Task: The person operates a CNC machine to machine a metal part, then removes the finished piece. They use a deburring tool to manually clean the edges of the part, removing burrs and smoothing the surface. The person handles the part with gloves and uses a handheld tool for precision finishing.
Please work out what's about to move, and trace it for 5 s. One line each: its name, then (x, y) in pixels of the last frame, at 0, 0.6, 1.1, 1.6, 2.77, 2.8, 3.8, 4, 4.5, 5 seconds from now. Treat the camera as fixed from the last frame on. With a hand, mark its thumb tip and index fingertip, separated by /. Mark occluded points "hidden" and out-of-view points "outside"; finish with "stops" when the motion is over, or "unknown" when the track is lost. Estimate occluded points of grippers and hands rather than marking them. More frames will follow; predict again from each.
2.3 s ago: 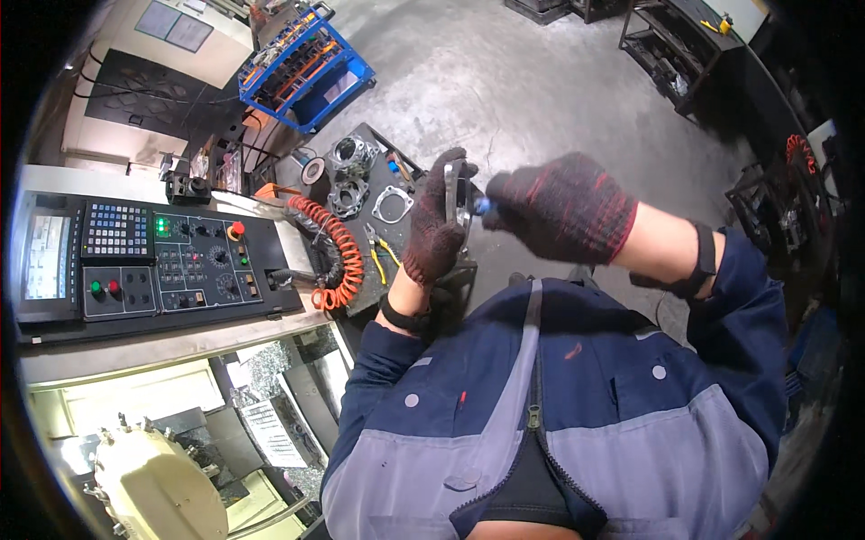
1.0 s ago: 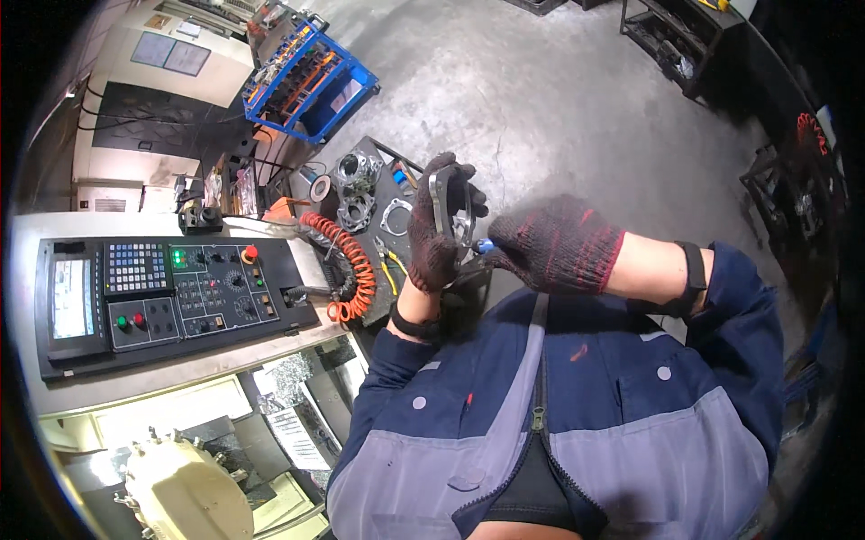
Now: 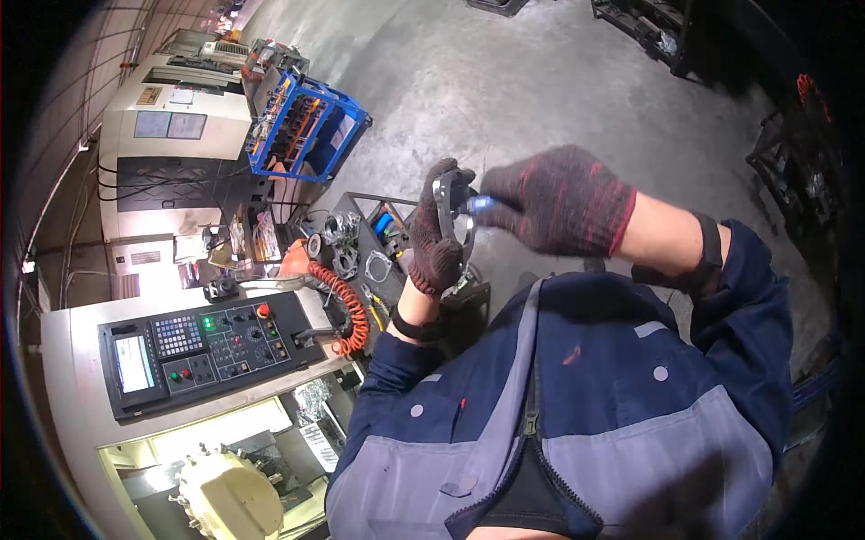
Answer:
three-hole metal flange ring: (453, 219) (452, 188) (444, 195) (460, 211) (472, 218) (474, 217) (478, 223) (478, 213) (472, 224) (478, 230)
blue-handled deburring tool: (480, 204) (644, 154) (635, 175) (623, 170) (497, 211) (498, 210) (502, 201) (502, 211) (499, 211) (509, 201)
left hand: (467, 240)/(444, 163) (373, 185)/(463, 134) (384, 185)/(462, 145) (383, 212)/(471, 157) (503, 246)/(472, 169) (501, 249)/(473, 170) (499, 267)/(483, 177) (500, 253)/(478, 166) (500, 272)/(473, 175) (501, 274)/(478, 180)
right hand: (492, 214)/(509, 203) (639, 158)/(632, 160) (635, 169)/(633, 183) (619, 181)/(608, 160) (522, 227)/(519, 209) (525, 224)/(521, 206) (511, 217)/(517, 202) (515, 229)/(520, 216) (506, 227)/(515, 215) (518, 219)/(527, 206)

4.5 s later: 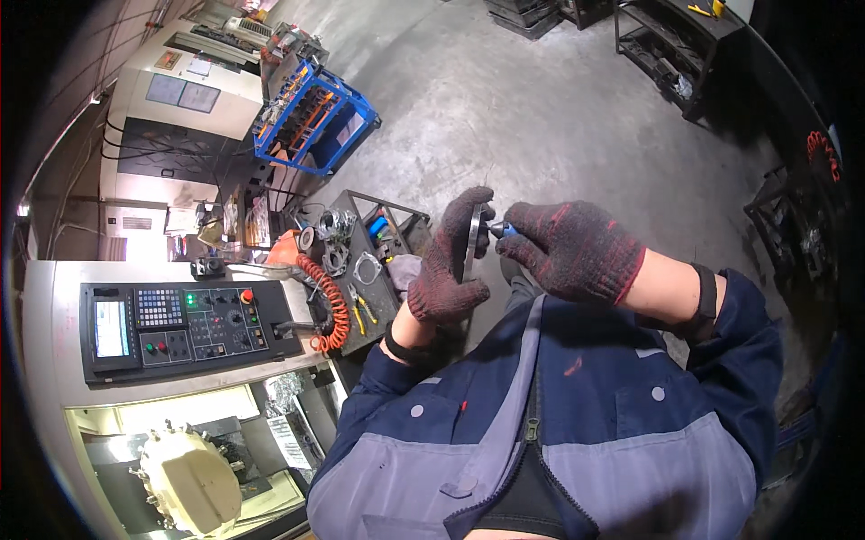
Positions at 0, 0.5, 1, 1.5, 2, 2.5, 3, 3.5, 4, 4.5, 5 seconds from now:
three-hole metal flange ring: (474, 240) (479, 247) (472, 241) (487, 253) (495, 262) (509, 237) (526, 233) (537, 244) (476, 203) (470, 212) (473, 201)
blue-handled deburring tool: (504, 231) (516, 223) (524, 215) (528, 154) (511, 164) (537, 150) (605, 159) (600, 173) (582, 163) (497, 218) (485, 209)
left hand: (496, 291)/(481, 192) (496, 293)/(485, 198) (486, 267)/(488, 178) (424, 204)/(539, 213) (415, 208)/(533, 213) (403, 198)/(530, 210) (487, 207)/(526, 217) (506, 237)/(526, 217) (459, 218)/(488, 203) (452, 228)/(465, 233) (454, 232)/(478, 234)
right hand: (508, 247)/(519, 237) (521, 241)/(531, 229) (523, 242)/(528, 215) (510, 190)/(519, 154) (501, 197)/(508, 190) (506, 179)/(524, 190) (583, 179)/(569, 192) (575, 194)/(581, 203) (565, 179)/(560, 170) (501, 237)/(499, 212) (490, 225)/(504, 212)

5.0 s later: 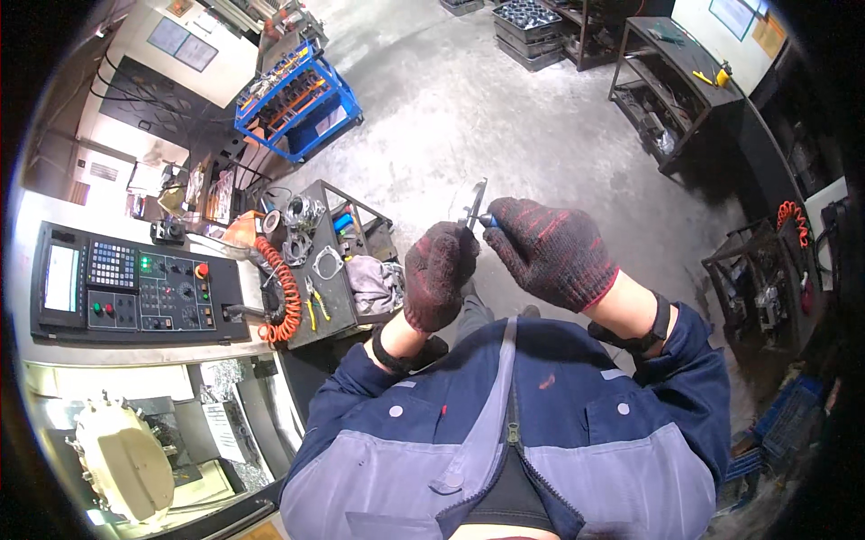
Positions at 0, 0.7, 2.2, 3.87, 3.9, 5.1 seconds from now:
three-hole metal flange ring: (473, 212) (464, 212) (481, 206) (448, 226) (448, 226) (345, 161)
blue-handled deburring tool: (489, 221) (489, 215) (502, 231) (514, 175) (508, 178) (344, 110)
left hand: (452, 238)/(470, 244) (445, 235)/(461, 247) (482, 233)/(481, 241) (390, 207)/(406, 229) (390, 207)/(405, 228) (328, 146)/(338, 154)
right hand: (492, 237)/(505, 228) (492, 231)/(502, 222) (502, 247)/(517, 236) (482, 191)/(496, 173) (480, 194)/(493, 179) (334, 121)/(356, 134)

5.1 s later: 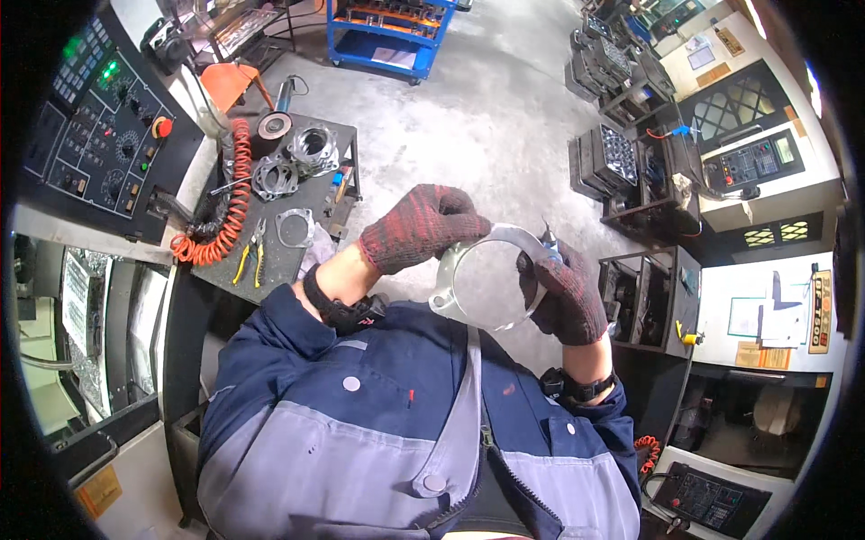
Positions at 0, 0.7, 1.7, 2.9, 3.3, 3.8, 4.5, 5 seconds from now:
three-hole metal flange ring: (489, 279) (525, 235) (426, 173) (448, 184) (461, 178) (452, 179) (456, 187) (461, 201)
blue-handled deburring tool: (551, 247) (563, 233) (525, 228) (461, 196) (483, 187) (469, 197) (474, 213) (470, 225)
left hand: (483, 229)/(474, 237) (484, 313)/(517, 246) (391, 144)/(401, 194) (444, 177)/(438, 203) (452, 191)/(435, 206) (439, 193)/(431, 206) (433, 214)/(433, 214) (432, 223)/(434, 223)
right hand: (543, 259)/(524, 266) (582, 233)/(554, 222) (513, 229)/(499, 233) (457, 213)/(473, 215) (476, 200)/(494, 205) (467, 213)/(484, 215) (467, 220)/(478, 228) (461, 233)/(470, 241)

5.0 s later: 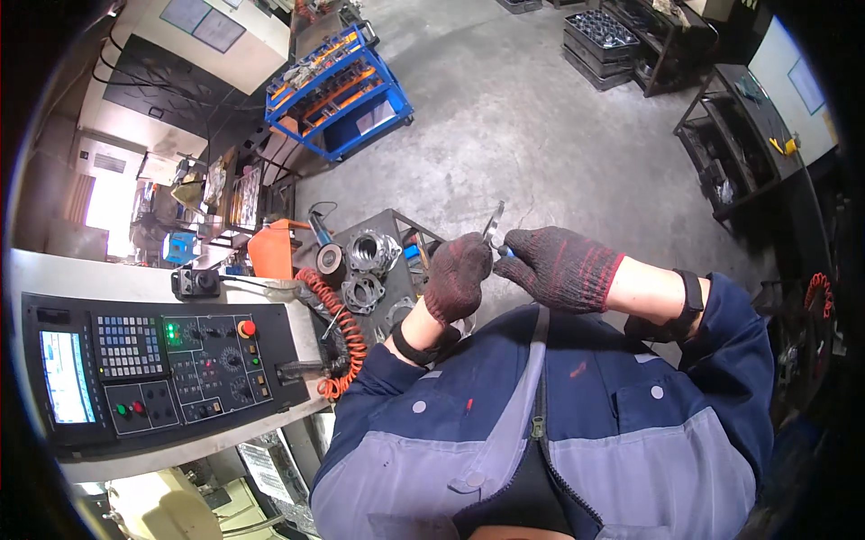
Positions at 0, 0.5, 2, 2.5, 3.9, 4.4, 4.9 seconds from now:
three-hole metal flange ring: (491, 228) (497, 244) (527, 287) (572, 226) (609, 206) (573, 213) (549, 225)
blue-handled deburring tool: (506, 251) (551, 197) (550, 224) (596, 168) (606, 166) (592, 171) (580, 196)
left hand: (483, 265)/(483, 264) (418, 209)/(460, 253) (501, 231)/(499, 231) (524, 227)/(534, 227) (633, 249)/(616, 264) (594, 269)/(608, 268) (575, 282)/(582, 278)
right hand: (500, 269)/(519, 261) (523, 225)/(543, 203) (538, 248)/(540, 264) (595, 188)/(586, 209) (618, 180)/(610, 168) (605, 186)/(607, 171) (594, 210)/(592, 193)

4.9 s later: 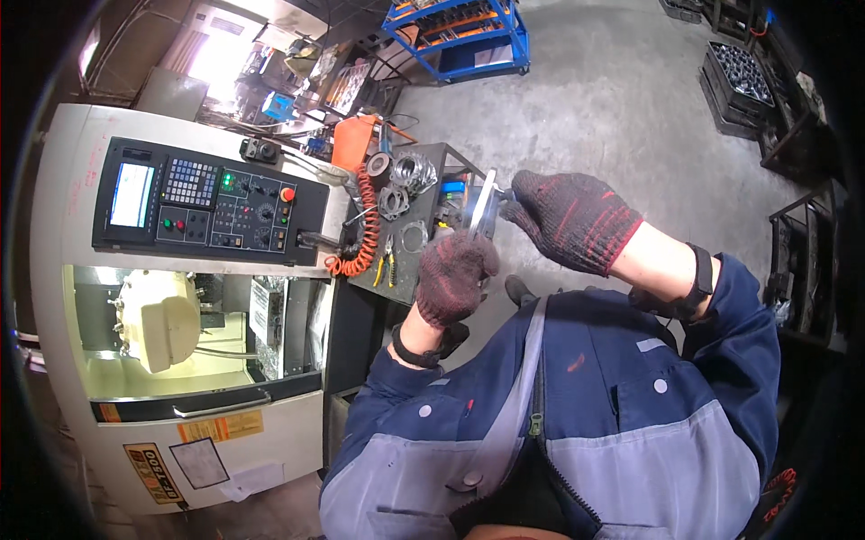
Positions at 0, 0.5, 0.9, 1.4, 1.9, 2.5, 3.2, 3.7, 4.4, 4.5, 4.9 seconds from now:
three-hole metal flange ring: (481, 209) (475, 219) (450, 215) (464, 210) (440, 197) (468, 234) (476, 232) (441, 232) (461, 265) (457, 265) (466, 264)
blue-handled deburring tool: (508, 196) (505, 199) (521, 244) (517, 259) (500, 255) (525, 160) (542, 163) (527, 196) (497, 231) (498, 227) hidden
left hand: (481, 269)/(486, 268) (475, 270)/(483, 277) (418, 265)/(452, 257) (485, 260)/(485, 229) (459, 226)/(466, 221) (387, 254)/(430, 271) (362, 232)/(438, 219) (366, 221)/(407, 229) (394, 224)/(427, 246) (396, 224)/(431, 246) (404, 224)/(434, 247)
right hand: (511, 214)/(532, 200) (502, 215)/(524, 205) (509, 270)/(511, 265) (520, 293)/(516, 291) (498, 288)/(494, 280) (495, 199)/(506, 169) (506, 180)/(517, 183) (512, 209)/(511, 201) (534, 322)/(500, 219) (530, 317)/(500, 216) (536, 306)/(530, 228)

